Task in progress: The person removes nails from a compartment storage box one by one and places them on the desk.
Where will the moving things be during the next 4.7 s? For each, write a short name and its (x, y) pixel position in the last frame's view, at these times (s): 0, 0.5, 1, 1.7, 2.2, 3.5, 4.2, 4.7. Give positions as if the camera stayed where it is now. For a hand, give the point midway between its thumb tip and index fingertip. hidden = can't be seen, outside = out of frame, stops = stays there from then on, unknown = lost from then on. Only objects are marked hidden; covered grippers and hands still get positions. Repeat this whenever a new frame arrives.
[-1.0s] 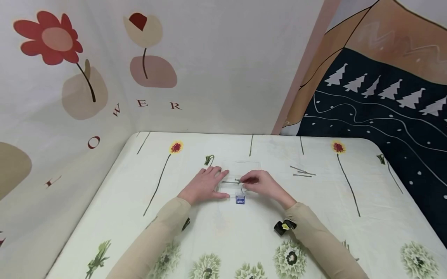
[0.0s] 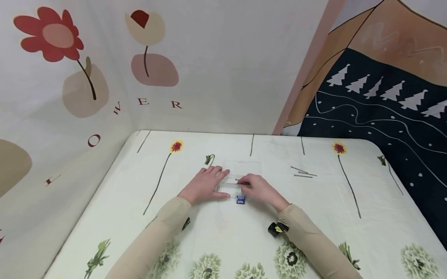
long metal nail: (241, 181) (240, 181) (235, 181) (232, 181) (236, 179) (261, 181) (280, 182) (294, 178)
right hand: (234, 187) (235, 187) (236, 189) (232, 187) (234, 181) (261, 181) (280, 182) (294, 178)

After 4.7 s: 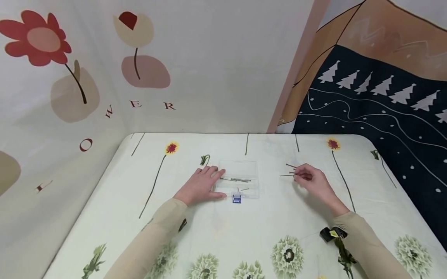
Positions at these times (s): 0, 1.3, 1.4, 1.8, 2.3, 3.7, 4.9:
long metal nail: (288, 175) (308, 171) stops
right hand: (289, 176) (311, 172) (311, 172) (314, 169) (302, 170) (256, 174) (235, 179)

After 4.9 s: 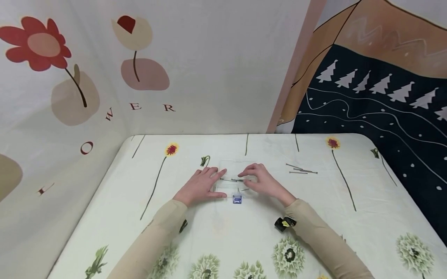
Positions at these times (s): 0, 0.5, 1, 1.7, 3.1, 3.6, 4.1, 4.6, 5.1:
long metal nail: (230, 180) (230, 180) (226, 182) (228, 183) (230, 182) (233, 179) (247, 176) (260, 174) (270, 174)
right hand: (235, 180) (223, 182) (219, 183) (222, 184) (220, 184) (224, 181) (238, 177) (251, 176) (261, 176)

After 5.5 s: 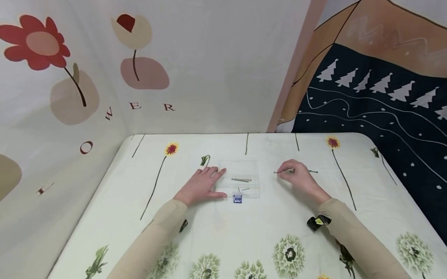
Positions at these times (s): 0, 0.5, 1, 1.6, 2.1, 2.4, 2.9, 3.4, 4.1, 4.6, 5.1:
long metal nail: (281, 172) (295, 173) (303, 173) stops
right hand: (273, 174) (286, 175) (293, 174) (292, 171) (295, 167) (287, 168) (269, 171) (257, 173) (241, 179) (236, 183) (236, 188)

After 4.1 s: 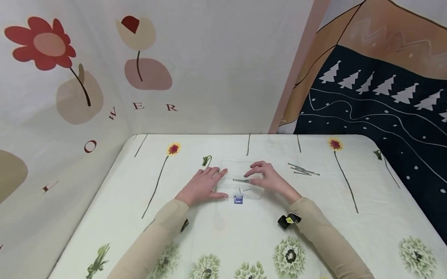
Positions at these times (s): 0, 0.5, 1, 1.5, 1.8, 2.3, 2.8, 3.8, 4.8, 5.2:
long metal nail: (241, 181) (241, 181) (244, 183) (244, 183) (244, 184) (243, 184) (243, 184) (240, 185) (249, 178) (258, 176)
right hand: (242, 180) (237, 183) (237, 188) (236, 189) (238, 190) (238, 189) (237, 190) (237, 187) (247, 179) (257, 178)

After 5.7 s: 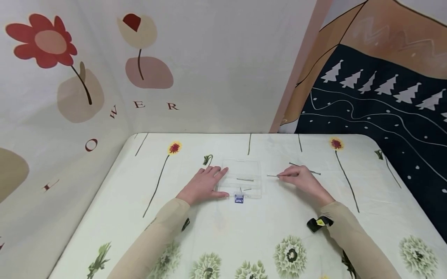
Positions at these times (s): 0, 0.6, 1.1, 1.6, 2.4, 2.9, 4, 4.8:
long metal nail: (275, 176) (294, 177) (307, 177) (311, 175) (311, 177) hidden (312, 177) (312, 177)
right hand: (274, 178) (294, 179) (307, 178) (311, 175) (306, 174) (291, 174) (255, 180) (248, 185)

